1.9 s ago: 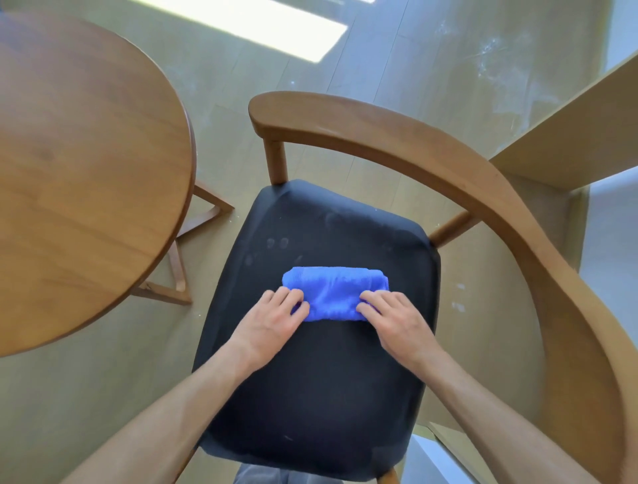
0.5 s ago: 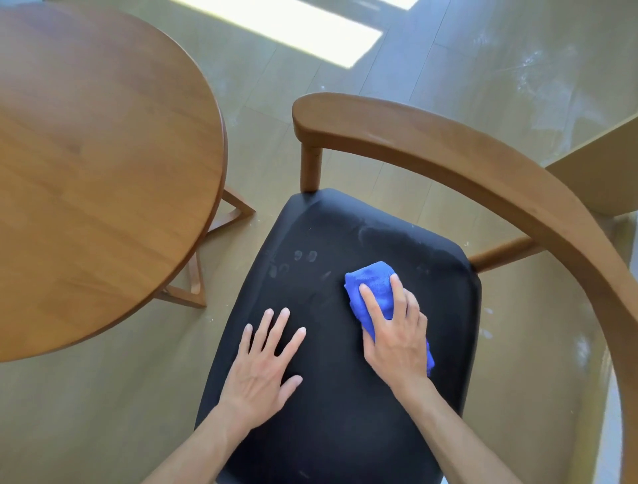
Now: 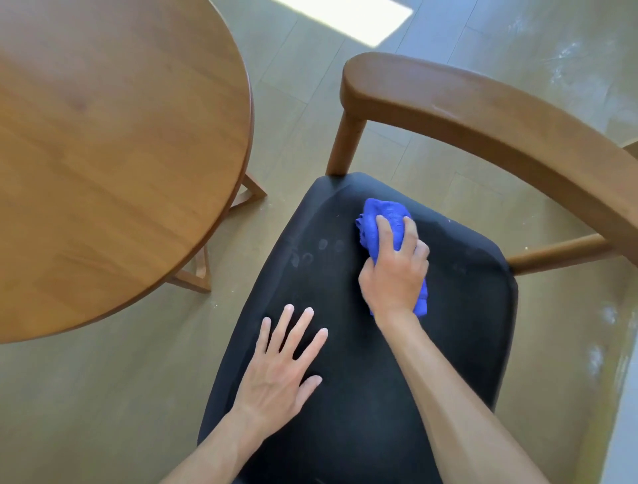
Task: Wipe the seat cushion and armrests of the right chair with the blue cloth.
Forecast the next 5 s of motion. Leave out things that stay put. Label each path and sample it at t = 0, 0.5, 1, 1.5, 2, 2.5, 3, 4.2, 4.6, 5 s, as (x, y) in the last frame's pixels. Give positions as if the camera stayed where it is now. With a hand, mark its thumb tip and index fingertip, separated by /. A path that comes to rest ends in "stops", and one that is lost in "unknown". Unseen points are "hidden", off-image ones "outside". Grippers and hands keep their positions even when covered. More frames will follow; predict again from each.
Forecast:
blue cloth: (392, 251) (329, 263) (498, 271) (367, 215) (444, 259) (459, 310) (267, 399) (233, 456) (294, 268) (234, 453)
left hand: (316, 380)/(319, 331) (309, 414)/(322, 369) (309, 413)/(324, 368) (309, 405)/(323, 364) (319, 398)/(324, 367) (290, 371)/(285, 322) (210, 310)/(230, 308) (186, 317)/(214, 326) (181, 314)/(211, 321) (194, 315)/(222, 328)
right hand: (379, 263)/(380, 224) (340, 265)/(310, 256) (481, 282)/(495, 249) (352, 229)/(345, 195) (444, 272)/(429, 242) (445, 311)/(467, 283) (264, 404)/(239, 390) (230, 479)/(213, 475) (298, 284)/(278, 260) (230, 462)/(213, 458)

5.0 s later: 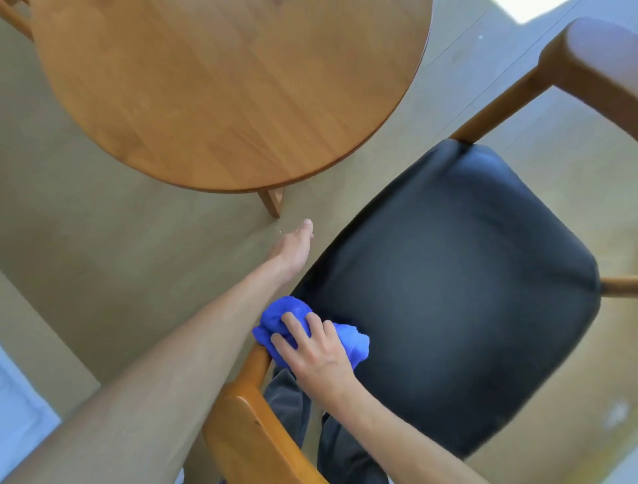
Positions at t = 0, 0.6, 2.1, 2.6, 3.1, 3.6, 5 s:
blue cloth: (309, 337) (380, 422) (396, 339) (442, 461) (560, 348) (500, 267) (486, 271)
left hand: (306, 220)/(319, 241) (342, 276)/(350, 294) (337, 276)/(343, 277) (338, 275)/(338, 268) (363, 302)/(355, 265) (373, 350)/(373, 288) (484, 252)/(477, 223)
right hand: (307, 341)/(290, 335) (375, 444)/(377, 453) (403, 354)/(384, 327) (450, 468)/(433, 477) (576, 358)/(542, 338) (466, 284)/(482, 252) (535, 304)/(519, 296)

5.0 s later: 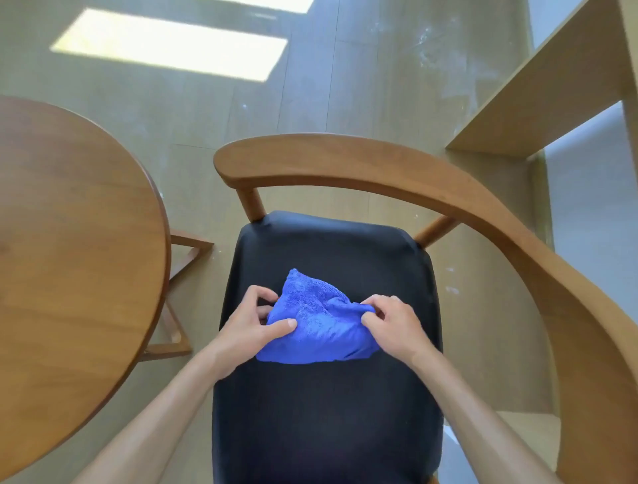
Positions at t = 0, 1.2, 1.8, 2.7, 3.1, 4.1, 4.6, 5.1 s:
blue cloth: (317, 324) (314, 300) (302, 305) (390, 248) (383, 255) (442, 288) (291, 284) (270, 303)
left hand: (296, 323)/(285, 297) (294, 334)/(283, 314) (323, 309)/(309, 285) (403, 261)/(399, 236) (384, 278)/(391, 250) (442, 317)/(456, 298) (297, 299)/(298, 265) (286, 312)/(273, 285)
right hand: (369, 315)/(357, 317) (359, 324)/(341, 311) (405, 326)/(408, 306) (394, 327)/(407, 300) (395, 327)/(406, 301) unknown

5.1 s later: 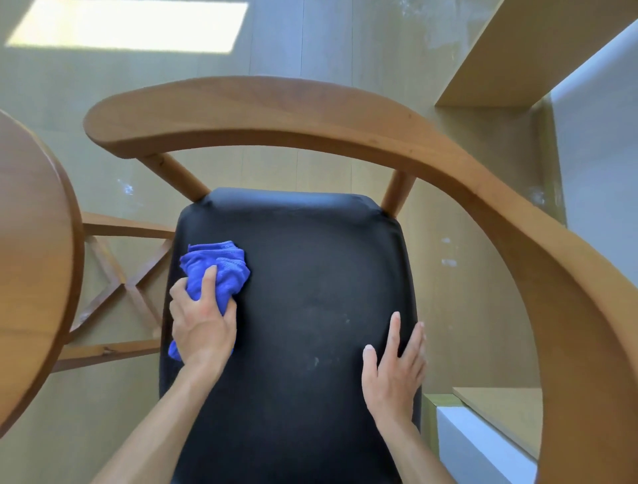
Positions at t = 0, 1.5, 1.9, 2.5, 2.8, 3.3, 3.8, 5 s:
blue cloth: (209, 291) (264, 368) (380, 388) (200, 404) (203, 403) (350, 399) (305, 388) (377, 341)
left hand: (229, 300)/(212, 271) (287, 384)/(269, 349) (401, 430)/(405, 386) (211, 418)/(202, 380) (215, 416)/(204, 379) (327, 386)/(323, 347) (158, 368)/(187, 358) (221, 398)/(183, 357)
right hand: (369, 347)/(395, 317) (414, 342)/(412, 317) (415, 343)/(409, 326) (352, 376)/(382, 343) (328, 416)/(353, 371) (355, 390)/(379, 350) (288, 403)/(298, 366) (368, 352)/(367, 322)

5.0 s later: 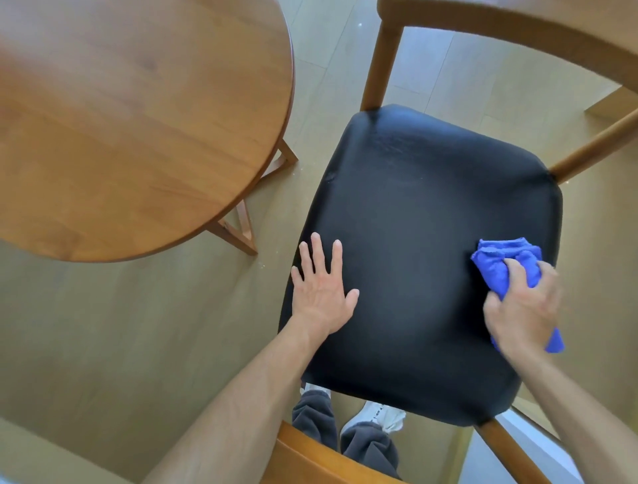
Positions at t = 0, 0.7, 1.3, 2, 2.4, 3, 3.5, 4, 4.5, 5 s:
blue cloth: (516, 287) (335, 353) outside outside outside outside outside outside outside outside
left hand: (353, 284)/(332, 237) (282, 283)/(282, 261) (214, 344)/(220, 317) outside/(298, 442) outside/(304, 435) outside outside outside outside outside
right hand: (501, 296)/(510, 267) (335, 362)/(316, 322) outside outside outside outside outside outside outside outside

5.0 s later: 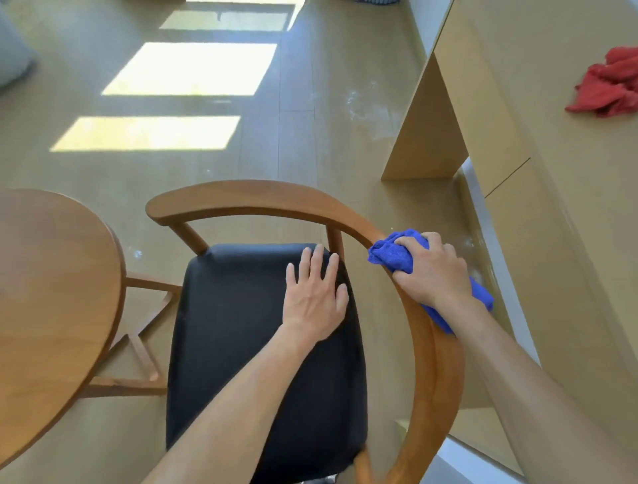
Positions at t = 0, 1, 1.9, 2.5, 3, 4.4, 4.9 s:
blue cloth: (424, 276) (297, 187) (370, 217) (199, 199) (356, 222) (473, 370) (458, 316)
left hand: (342, 284)/(330, 261) (183, 196)/(173, 178) (172, 187)/(167, 176) (154, 184)/(158, 182) (242, 208)/(241, 186) (446, 289)/(417, 246) (455, 284)/(417, 245)
right hand: (396, 265)/(399, 239) (267, 188)/(281, 175) (344, 207)/(359, 192) (169, 208)/(180, 193) (331, 212)/(342, 192) (462, 374)/(491, 330) (450, 288)/(437, 297)

